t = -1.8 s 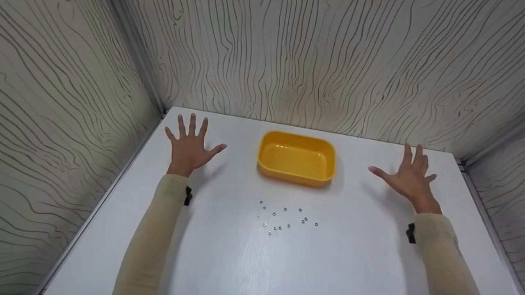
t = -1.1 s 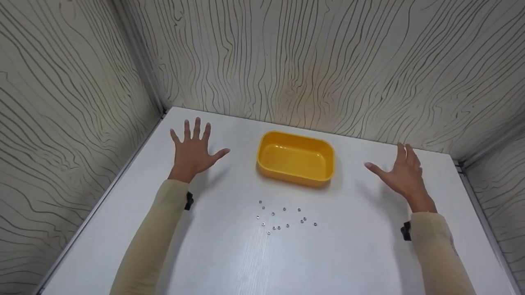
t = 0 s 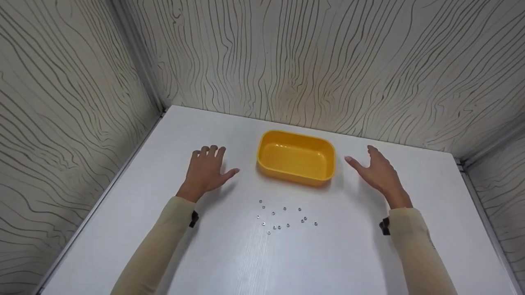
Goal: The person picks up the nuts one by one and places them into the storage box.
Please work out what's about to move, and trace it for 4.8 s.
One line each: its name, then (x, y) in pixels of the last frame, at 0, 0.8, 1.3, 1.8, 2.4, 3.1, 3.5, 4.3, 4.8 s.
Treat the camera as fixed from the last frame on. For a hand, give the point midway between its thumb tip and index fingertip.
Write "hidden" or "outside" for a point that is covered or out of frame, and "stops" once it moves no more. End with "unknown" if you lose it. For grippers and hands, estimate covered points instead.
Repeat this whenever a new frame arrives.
small silver metal nut: (260, 201) (260, 201) (260, 201) (260, 201) hidden hidden hidden (266, 174) (268, 161)
left hand: (237, 166) (250, 184) (260, 195) (265, 207) (265, 210) (264, 210) (266, 211) (274, 178) (274, 165)
right hand: (364, 159) (345, 161) (338, 164) (336, 167) stops

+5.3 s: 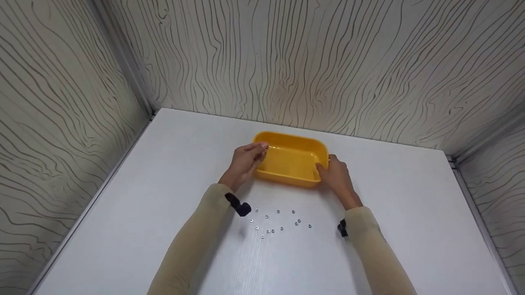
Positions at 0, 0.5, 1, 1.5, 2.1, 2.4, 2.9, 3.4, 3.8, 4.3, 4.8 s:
small silver metal nut: (267, 147) (267, 163) stops
left hand: (272, 151) (274, 152) (273, 169) (271, 193) (268, 206) (268, 211) (264, 219) (260, 218) (260, 220) (261, 216) (261, 214)

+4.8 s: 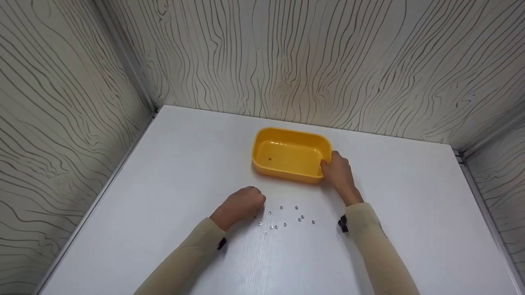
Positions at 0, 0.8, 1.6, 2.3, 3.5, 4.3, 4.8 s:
small silver metal nut: (261, 206) (264, 205) (267, 180) (272, 146) (275, 147) hidden hidden
left hand: (264, 211) (269, 214) (275, 182) (277, 152) (280, 153) (276, 156) (273, 171)

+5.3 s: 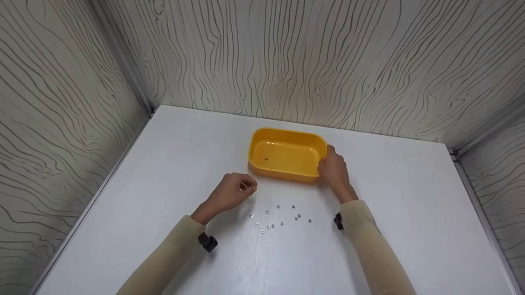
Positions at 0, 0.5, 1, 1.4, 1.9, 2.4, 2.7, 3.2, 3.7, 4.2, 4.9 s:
small silver metal nut: (251, 216) hidden hidden hidden hidden (261, 210) (264, 201) (269, 180) (274, 160) (278, 150) (273, 157)
left hand: (263, 195) (259, 217) (258, 224) (255, 224) (256, 224) (263, 220) (269, 209) (276, 184) (280, 165) (284, 156) (279, 157)

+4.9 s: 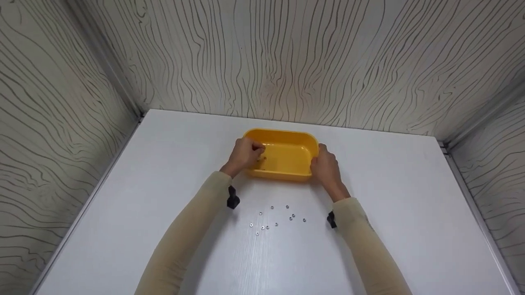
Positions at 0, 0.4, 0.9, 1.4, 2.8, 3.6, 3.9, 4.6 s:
left hand: (271, 157) (271, 159) (264, 186) (260, 205) (255, 232) (255, 232) (254, 239) (259, 242)

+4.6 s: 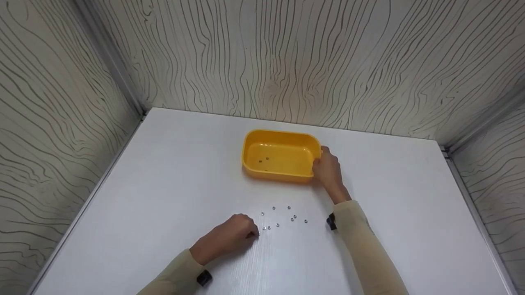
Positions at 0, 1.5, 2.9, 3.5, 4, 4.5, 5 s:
small silver metal nut: hidden (263, 206) (266, 150) hidden hidden hidden hidden
left hand: (260, 242) (269, 212) (272, 158) (271, 156) (275, 166) (274, 189) (271, 209)

